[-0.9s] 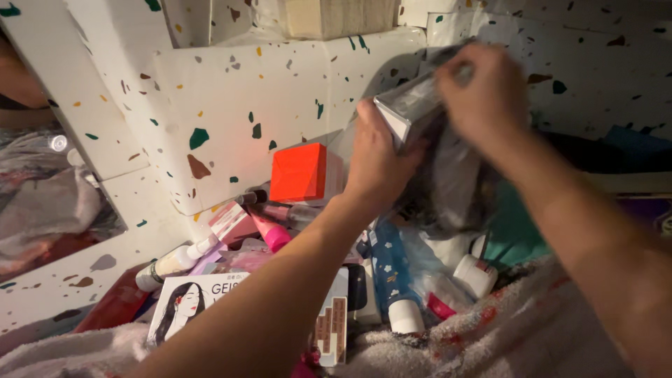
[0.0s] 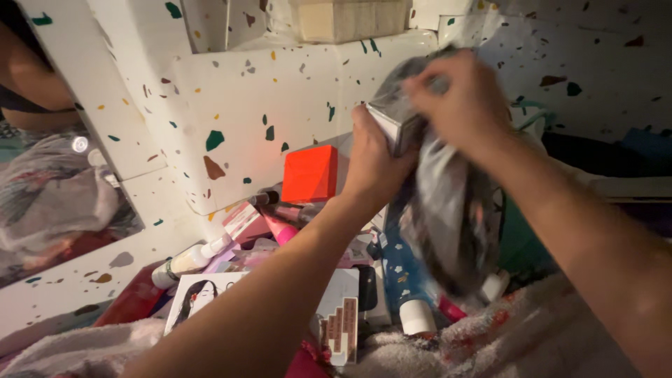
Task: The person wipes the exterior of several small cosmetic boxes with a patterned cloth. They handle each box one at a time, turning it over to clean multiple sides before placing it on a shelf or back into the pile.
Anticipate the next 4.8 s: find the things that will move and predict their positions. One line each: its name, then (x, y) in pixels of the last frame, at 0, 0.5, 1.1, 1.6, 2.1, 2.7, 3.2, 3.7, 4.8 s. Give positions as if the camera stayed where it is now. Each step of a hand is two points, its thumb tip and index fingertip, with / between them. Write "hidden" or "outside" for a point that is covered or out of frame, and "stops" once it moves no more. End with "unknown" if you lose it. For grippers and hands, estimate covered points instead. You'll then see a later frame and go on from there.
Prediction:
hair dye box with purple-haired woman: (397, 121) (396, 160) (418, 144) (410, 146) (398, 159) (400, 160) (415, 152) (409, 153) (416, 152)
dark patterned cloth: (454, 205) (445, 206) (453, 228) (449, 236) (458, 195) (460, 192) (437, 240) (436, 226) (448, 249)
left hand: (413, 144)/(370, 108) (416, 143)/(396, 124) (409, 174)/(376, 149) (396, 190)/(359, 175) (397, 191)/(358, 179) (395, 193)/(356, 181) (393, 172)/(361, 146) (389, 168)/(348, 152) (360, 109)/(346, 136)
right hand: (411, 85)/(427, 82) (442, 99)/(432, 112) (383, 141)/(392, 132) (382, 156)/(389, 151) (416, 110)/(422, 113) (423, 104)/(434, 103) (379, 146)/(385, 141) (395, 125)/(402, 122) (387, 138)/(393, 130)

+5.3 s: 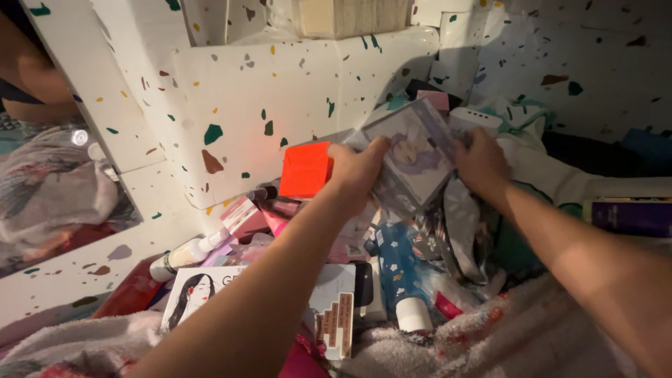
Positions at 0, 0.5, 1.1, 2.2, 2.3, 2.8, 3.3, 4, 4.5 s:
hair dye box with purple-haired woman: (407, 158) (390, 117) outside outside outside outside outside (418, 1) (418, 1)
dark patterned cloth: (460, 229) (457, 196) (457, 196) (457, 196) (457, 196) (457, 196) (457, 196) (487, 220) (464, 123)
orange and white box: (308, 170) (308, 170) (308, 170) (308, 170) (308, 170) (308, 170) (308, 170) (331, 172) (353, 147)
left hand: (389, 136)/(350, 145) (415, 61)/(405, 44) (373, 38)/outside (347, 110)/(342, 80) (346, 111)/(340, 81) (350, 122)/(346, 100) (370, 128)/(366, 112) (356, 173)/(313, 135) (324, 131)/(367, 136)
right hand: (451, 144)/(462, 133) (437, 158)/(429, 111) (456, 27)/(477, 3) outside outside (418, 3)/outside (417, 18)/(418, 13) (435, 244)/(421, 199) (484, 111)/(505, 74)

